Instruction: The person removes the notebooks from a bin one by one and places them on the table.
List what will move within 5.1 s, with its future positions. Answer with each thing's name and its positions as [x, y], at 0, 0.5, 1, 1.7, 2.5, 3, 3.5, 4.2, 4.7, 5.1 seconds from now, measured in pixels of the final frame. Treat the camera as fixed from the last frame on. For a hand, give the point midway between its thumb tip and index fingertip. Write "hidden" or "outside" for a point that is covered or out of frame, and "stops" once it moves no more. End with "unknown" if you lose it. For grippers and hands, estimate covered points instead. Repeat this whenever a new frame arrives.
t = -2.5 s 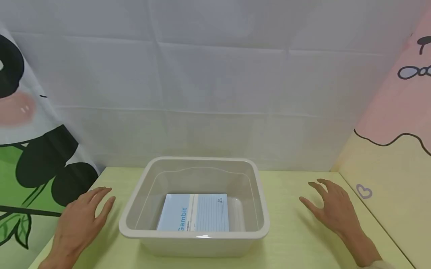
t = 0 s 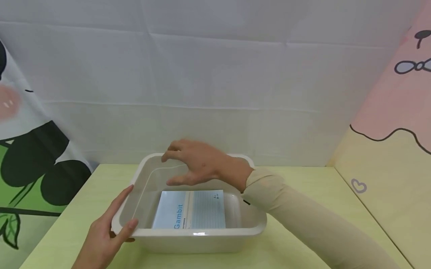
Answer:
light blue Gambit notebook: [191, 211] [191, 211] [191, 211] [190, 211] [197, 212] [195, 207] [188, 196] [203, 163] [244, 153] [269, 160]
right hand: [161, 172] [152, 190] [151, 208] [159, 223] [163, 222] [155, 216] [148, 190] [173, 135] [214, 122] [240, 129]

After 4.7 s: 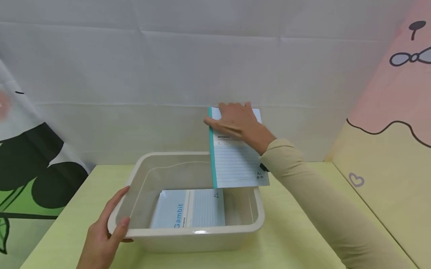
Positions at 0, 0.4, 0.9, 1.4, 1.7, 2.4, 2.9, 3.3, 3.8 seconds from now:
light blue Gambit notebook: [238, 148] [263, 155] [290, 178] [311, 199] [319, 200] [318, 203] stops
left hand: [125, 199] [125, 200] [123, 201] [123, 201] [123, 202] [125, 201] [128, 201] [134, 201] [133, 202]
right hand: [209, 119] [236, 125] [267, 148] [280, 168] [287, 171] [278, 168] [251, 152] [225, 146] [192, 152]

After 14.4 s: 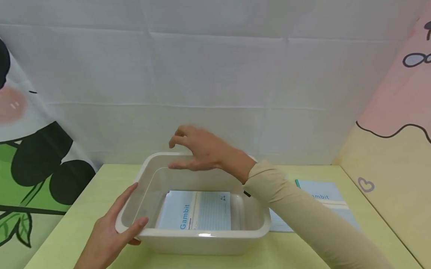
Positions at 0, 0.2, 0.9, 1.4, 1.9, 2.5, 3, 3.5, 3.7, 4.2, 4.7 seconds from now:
light blue Gambit notebook: [196, 211] [196, 211] [196, 211] [196, 211] [196, 211] [197, 210] [201, 210] [196, 206] [194, 200] [197, 183] [213, 161]
right hand: [166, 158] [162, 168] [156, 186] [157, 206] [160, 220] [165, 221] [166, 222] [159, 212] [157, 201] [167, 162] [185, 134]

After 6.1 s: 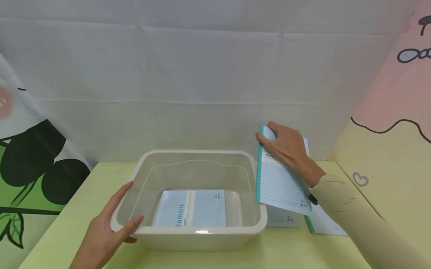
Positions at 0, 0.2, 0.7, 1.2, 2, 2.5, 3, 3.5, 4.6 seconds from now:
light blue Gambit notebook: [284, 170] [293, 180] [290, 218] [285, 233] [281, 238] stops
right hand: [258, 137] [267, 145] [256, 182] [249, 204] [254, 200] [254, 162] [240, 147] [228, 146] [173, 152]

